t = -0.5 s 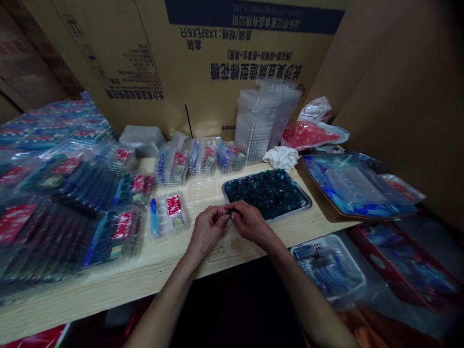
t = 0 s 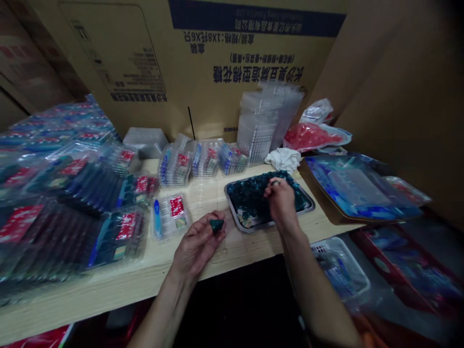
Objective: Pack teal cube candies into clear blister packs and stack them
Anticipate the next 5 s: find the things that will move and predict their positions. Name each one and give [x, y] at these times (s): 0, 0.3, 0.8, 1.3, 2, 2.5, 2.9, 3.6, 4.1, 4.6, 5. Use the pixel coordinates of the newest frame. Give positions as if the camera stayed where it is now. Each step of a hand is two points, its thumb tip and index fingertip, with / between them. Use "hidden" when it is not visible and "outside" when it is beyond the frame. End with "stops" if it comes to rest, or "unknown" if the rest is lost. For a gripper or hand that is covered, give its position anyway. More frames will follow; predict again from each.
teal cube candy: [216, 225] [213, 214] [219, 220] [217, 221] [220, 220] [216, 218] stops
teal cube candy: hidden hidden hidden hidden hidden [205, 221] [220, 222] [217, 219] hidden hidden hidden
teal cube candy: hidden hidden hidden hidden hidden hidden hidden hidden [243, 201] [229, 209] [228, 211]
left hand: [219, 227]/[220, 220] [215, 216]/[213, 214] [221, 222]/[219, 225] [218, 221]/[216, 224] [222, 228]/[223, 219] [204, 221]/[206, 215] [218, 222]/[226, 222] [216, 223]/[220, 211] [245, 201]/[241, 197] [232, 209]/[231, 204] [230, 216]/[232, 207]
right hand: [268, 185]/[265, 181] [243, 204]/[235, 195] [224, 225]/[222, 229] [220, 230]/[220, 234] [223, 225]/[226, 229] [231, 242]/[223, 242] [229, 247]/[222, 246] [261, 199]/[256, 194] [244, 201]/[242, 201] [232, 211]/[232, 210] [231, 215]/[229, 215]

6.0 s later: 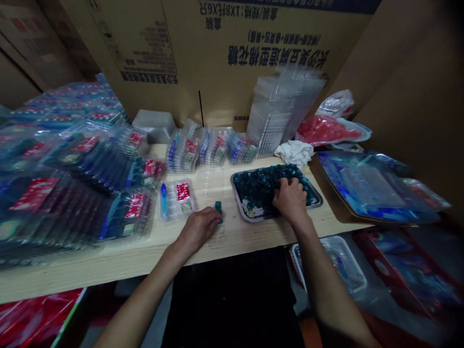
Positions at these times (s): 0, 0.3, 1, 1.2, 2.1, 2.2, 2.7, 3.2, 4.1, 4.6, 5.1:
teal cube candy: hidden hidden [240, 194] [234, 196] [230, 198] [230, 196] [228, 206] [221, 223] hidden hidden hidden
left hand: [216, 219]/[224, 219] [218, 222]/[228, 221] [243, 197]/[241, 190] [237, 203]/[237, 194] [231, 198]/[229, 195] [230, 200]/[229, 193] [228, 208]/[229, 204] [220, 226]/[225, 224] [214, 233]/[232, 222] [236, 205]/[244, 201] [249, 204]/[252, 204]
right hand: [278, 190]/[279, 183] [279, 194]/[276, 187] [244, 199]/[238, 190] [238, 203]/[232, 191] [232, 201]/[231, 201] [234, 202]/[231, 201] [234, 207]/[230, 204] [270, 192]/[268, 183] [275, 192]/[272, 187] [269, 193]/[262, 190] [268, 199]/[260, 198]

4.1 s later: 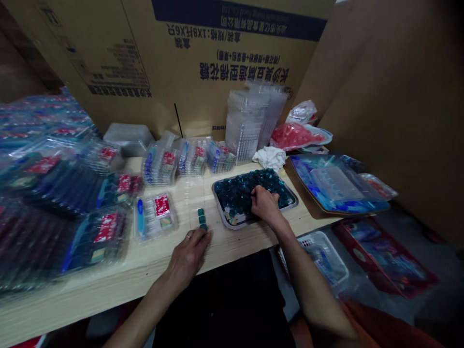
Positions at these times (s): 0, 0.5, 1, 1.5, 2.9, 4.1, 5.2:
clear blister tray: [206, 230] [206, 230] [206, 230] [206, 230] [206, 230] [180, 261] [145, 220]
teal cube candy: [201, 212] [201, 212] [201, 212] [201, 212] [201, 212] [186, 237] [141, 204]
teal cube candy: [202, 219] [202, 219] [202, 219] [202, 219] [202, 219] [188, 244] [146, 211]
teal cube candy: [204, 227] [204, 227] [204, 227] [204, 227] [204, 227] [190, 250] [151, 217]
teal cube candy: hidden hidden hidden hidden hidden [189, 258] [151, 224]
teal cube candy: hidden hidden hidden [225, 204] [203, 246] [187, 267] [154, 232]
left hand: [196, 248]/[214, 235] [219, 215]/[226, 211] [232, 213]/[234, 213] [224, 206]/[224, 198] [202, 247]/[210, 246] [184, 282]/[194, 273] [142, 229]/[134, 214]
right hand: [255, 198]/[253, 194] [249, 200]/[242, 199] [248, 207]/[241, 207] [232, 211]/[226, 202] [217, 250]/[213, 245] [231, 258]/[205, 246] [168, 211]/[170, 211]

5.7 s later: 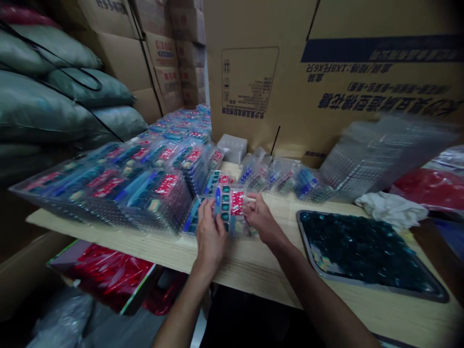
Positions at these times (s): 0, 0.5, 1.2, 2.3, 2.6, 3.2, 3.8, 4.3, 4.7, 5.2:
clear blister tray: [228, 209] [202, 211] [209, 211] stops
blister pack with red sachet and blue tube: [231, 206] [203, 210] [209, 211] stops
clear blister tray: hidden hidden [302, 238] [334, 256] stops
teal cube candy: hidden hidden hidden [331, 249] [305, 257] [282, 227] [280, 221] [285, 221] [283, 223] [282, 226]
left hand: [217, 214]/[215, 198] [211, 230]/[206, 215] [288, 277]/[295, 252] [337, 256]/[330, 244] [314, 262]/[302, 252] [277, 227]/[285, 228] [276, 221]/[284, 222] [287, 224]/[287, 221] [284, 224]/[285, 221] [278, 225]/[284, 227]
right hand: [239, 206]/[242, 197] [230, 216]/[224, 209] [302, 278]/[291, 261] [339, 249]/[331, 252] [311, 256]/[308, 264] [295, 267]/[284, 258] stops

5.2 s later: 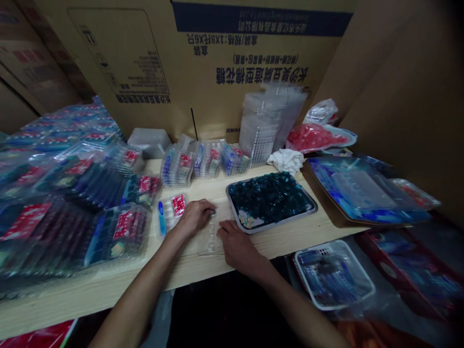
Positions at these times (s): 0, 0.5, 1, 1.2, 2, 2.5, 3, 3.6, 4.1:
teal cube candy: hidden hidden hidden [232, 187] [210, 205] [212, 218] stops
teal cube candy: hidden hidden hidden hidden hidden hidden [219, 225] [215, 231] [217, 238]
left hand: [210, 211]/[216, 211] [215, 207]/[223, 203] [233, 193]/[236, 189] [235, 190]/[236, 186] [212, 206]/[212, 200] [210, 217]/[216, 219] [222, 228]/[220, 224] [217, 232]/[215, 224] [217, 235]/[216, 234]
right hand: [227, 243]/[218, 238] [228, 239]/[219, 236] [259, 202]/[256, 199] [260, 198]/[258, 196] [228, 233]/[217, 231] [219, 243]/[210, 244] [222, 234]/[218, 218] [221, 231]/[217, 229] [224, 234]/[220, 238]

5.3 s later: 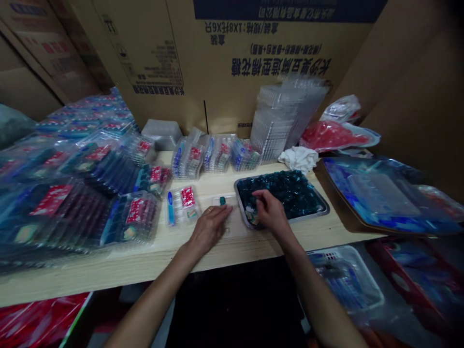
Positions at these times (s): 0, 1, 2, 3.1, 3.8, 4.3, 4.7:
teal cube candy: hidden hidden hidden [252, 199] [242, 201] [237, 205] [221, 221]
left hand: [223, 220]/[234, 211] [220, 218]/[219, 211] [218, 228]/[227, 228] [253, 198]/[252, 193] [242, 203]/[239, 196] [237, 206]/[235, 200] [213, 213]/[215, 210]
right hand: [258, 201]/[252, 195] [237, 229]/[227, 220] [236, 246]/[223, 241] [257, 205]/[255, 198] [248, 211]/[241, 201] [244, 214]/[235, 206] [237, 241]/[224, 237]

